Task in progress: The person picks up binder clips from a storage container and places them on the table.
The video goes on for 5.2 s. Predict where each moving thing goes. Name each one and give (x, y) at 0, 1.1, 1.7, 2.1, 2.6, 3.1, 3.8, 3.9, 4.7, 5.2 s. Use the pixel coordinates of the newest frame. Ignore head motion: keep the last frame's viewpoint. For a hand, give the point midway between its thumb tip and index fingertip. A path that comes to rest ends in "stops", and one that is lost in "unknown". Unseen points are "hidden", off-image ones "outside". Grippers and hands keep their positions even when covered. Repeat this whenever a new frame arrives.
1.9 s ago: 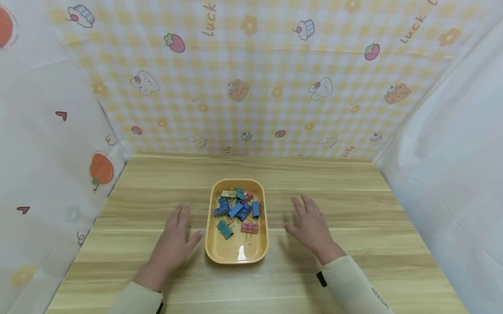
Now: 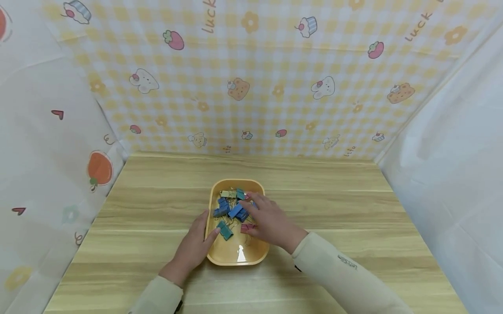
teal binder clip: (225, 230) (225, 230) (225, 230) (225, 230) (222, 235) (222, 235) (223, 235) (223, 235) (228, 221) (235, 211)
right hand: (238, 218) (222, 229) (219, 234) (217, 233) (215, 233) (216, 234) (217, 234) (218, 234) (226, 219) (231, 210)

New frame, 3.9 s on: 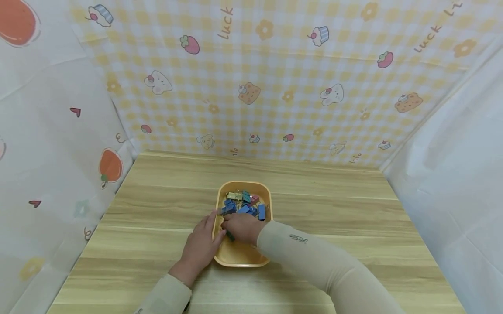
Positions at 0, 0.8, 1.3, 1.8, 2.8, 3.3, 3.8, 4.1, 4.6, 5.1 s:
teal binder clip: (230, 235) (236, 221) (244, 212) (258, 204) (279, 203) (283, 207) (284, 211) (283, 214) stops
right hand: (224, 235) (233, 220) (239, 211) (251, 203) (275, 203) (279, 207) (281, 212) (279, 214) (278, 217) (278, 218)

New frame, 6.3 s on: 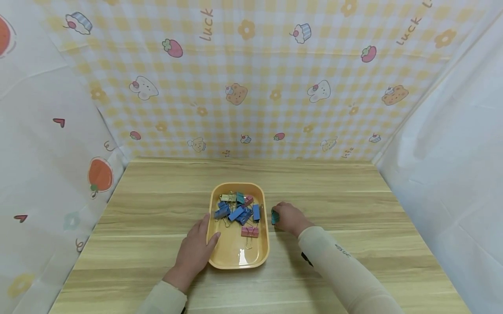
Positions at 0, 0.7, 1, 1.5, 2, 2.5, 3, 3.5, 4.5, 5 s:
right hand: (271, 220) (271, 214) (269, 206) (265, 200) (258, 200) (247, 203) (236, 206) (226, 208) (216, 214) (215, 214)

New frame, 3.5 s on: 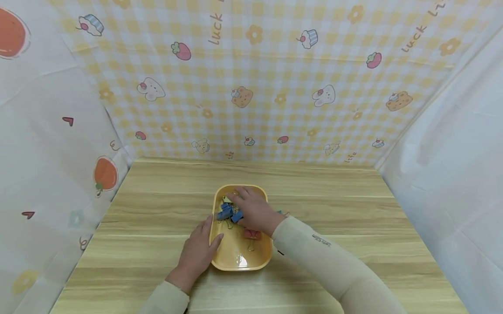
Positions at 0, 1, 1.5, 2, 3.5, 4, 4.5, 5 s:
right hand: (229, 210) (219, 215) (219, 215) (218, 215) (220, 217) (220, 216) stops

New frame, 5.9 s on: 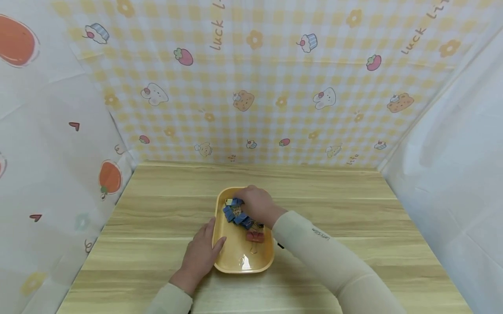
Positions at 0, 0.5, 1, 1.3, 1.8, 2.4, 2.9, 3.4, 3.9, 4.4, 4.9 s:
blue binder clip: (237, 201) (249, 197) (268, 194) (278, 197) (294, 201) (303, 209) (304, 214) stops
right hand: (233, 202) (245, 198) (262, 195) (273, 197) (289, 201) (300, 210) (301, 215) (301, 218) stops

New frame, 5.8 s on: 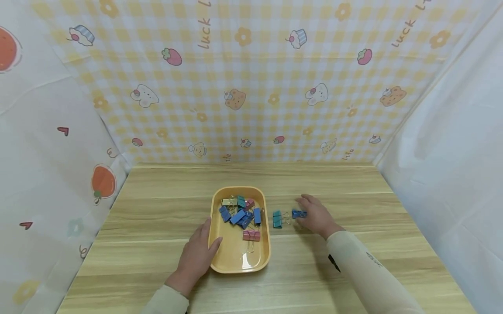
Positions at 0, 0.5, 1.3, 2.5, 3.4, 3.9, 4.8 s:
right hand: (294, 210) (290, 201) (273, 200) (249, 212) (246, 219) stops

